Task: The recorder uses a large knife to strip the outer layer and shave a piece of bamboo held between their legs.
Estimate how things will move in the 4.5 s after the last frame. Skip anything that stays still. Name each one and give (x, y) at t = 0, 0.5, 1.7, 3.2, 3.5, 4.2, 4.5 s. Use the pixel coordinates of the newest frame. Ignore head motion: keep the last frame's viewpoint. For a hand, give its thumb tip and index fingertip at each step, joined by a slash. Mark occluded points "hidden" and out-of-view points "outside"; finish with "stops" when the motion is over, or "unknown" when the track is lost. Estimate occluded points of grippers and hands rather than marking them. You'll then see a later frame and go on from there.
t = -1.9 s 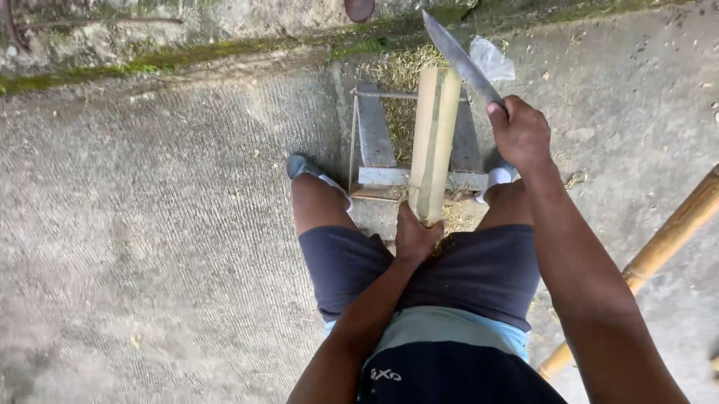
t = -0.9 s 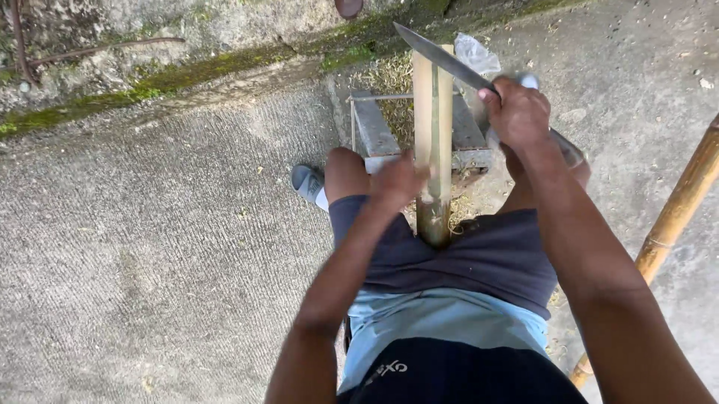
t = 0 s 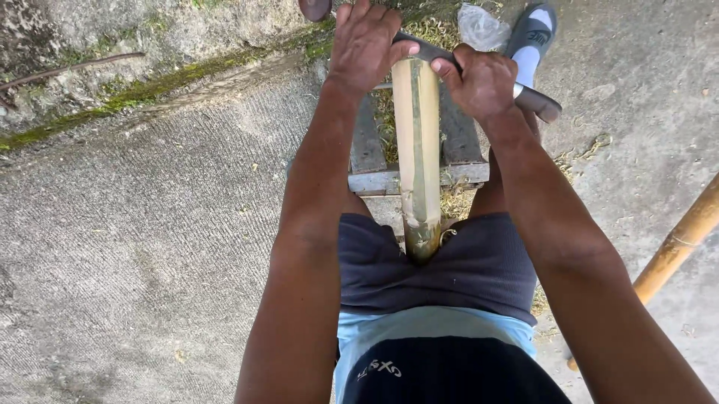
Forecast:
large knife with dark handle: (452, 62) (442, 112) (441, 74) (445, 222) (447, 168) (447, 102) (446, 112)
left hand: (418, 51)/(394, 30) (410, 109)/(381, 96) (407, 69)/(375, 44) (411, 218)/(387, 207) (410, 170)/(388, 161) (404, 112)/(381, 93) (405, 122)/(380, 109)
right hand: (432, 63)/(460, 70) (423, 114)/(452, 116) (424, 76)/(450, 82) (428, 226)/(448, 223) (431, 171)/(453, 176) (430, 111)/(448, 106) (426, 117)/(449, 116)

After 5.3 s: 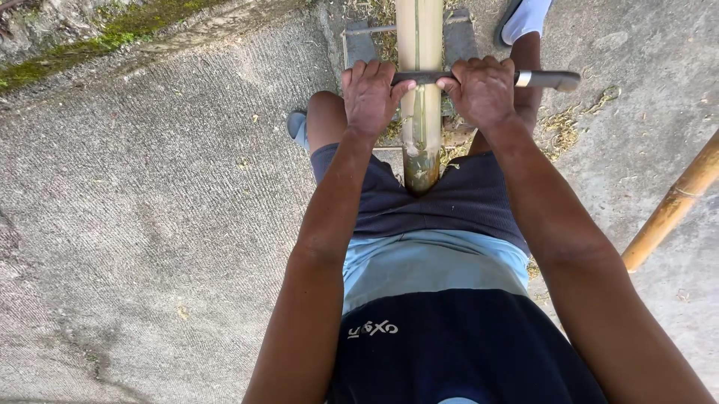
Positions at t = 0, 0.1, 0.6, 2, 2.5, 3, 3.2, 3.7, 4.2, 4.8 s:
large knife with dark handle: (458, 79) (458, 90) (458, 110) (451, 101) (449, 92) (453, 62) (449, 24) (451, 60) (457, 121) (455, 78)
left hand: (415, 85)/(391, 75) (414, 96)/(391, 86) (415, 119)/(396, 109) (416, 93)/(398, 88) (414, 85)/(394, 82) (418, 54)/(397, 49) (412, 20)/(390, 11) (407, 62)/(388, 62) (419, 122)/(403, 113) (418, 74)/(398, 75)
right hand: (436, 81)/(460, 81) (434, 93)/(460, 94) (440, 117)/(462, 120) (436, 105)/(453, 111) (436, 97)/(454, 103) (439, 63)/(461, 74) (434, 29)/(457, 32) (430, 62)/(455, 64) (446, 125)/(464, 125) (440, 81)/(461, 87)

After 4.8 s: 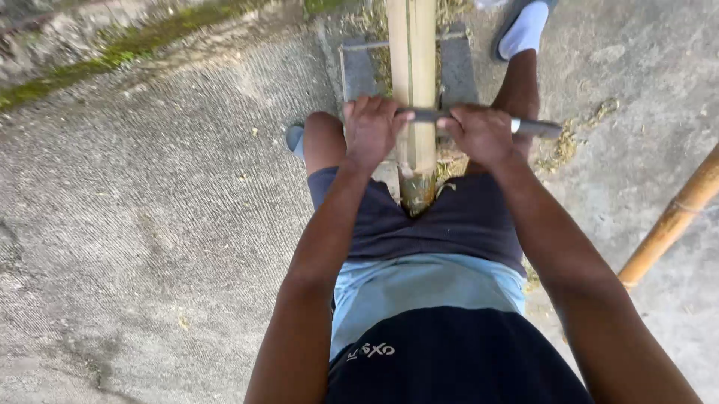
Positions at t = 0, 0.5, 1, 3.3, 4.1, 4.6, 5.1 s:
large knife with dark handle: (452, 118) outside (454, 21) (449, 44) (444, 128) (444, 125) (447, 152)
right hand: (437, 121)/(457, 125) outside (438, 29)/(464, 30) (428, 47)/(454, 52) (429, 124)/(450, 127) (428, 119)/(450, 125) (435, 150)/(452, 156)

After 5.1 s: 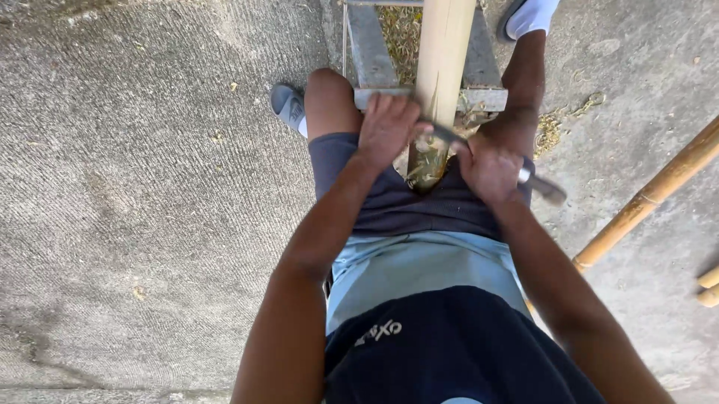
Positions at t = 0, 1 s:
large knife with dark handle: (467, 145) (458, 109)
left hand: (431, 127)/(413, 111) (429, 98)/(409, 84)
right hand: (455, 142)/(471, 149) (449, 113)/(464, 122)

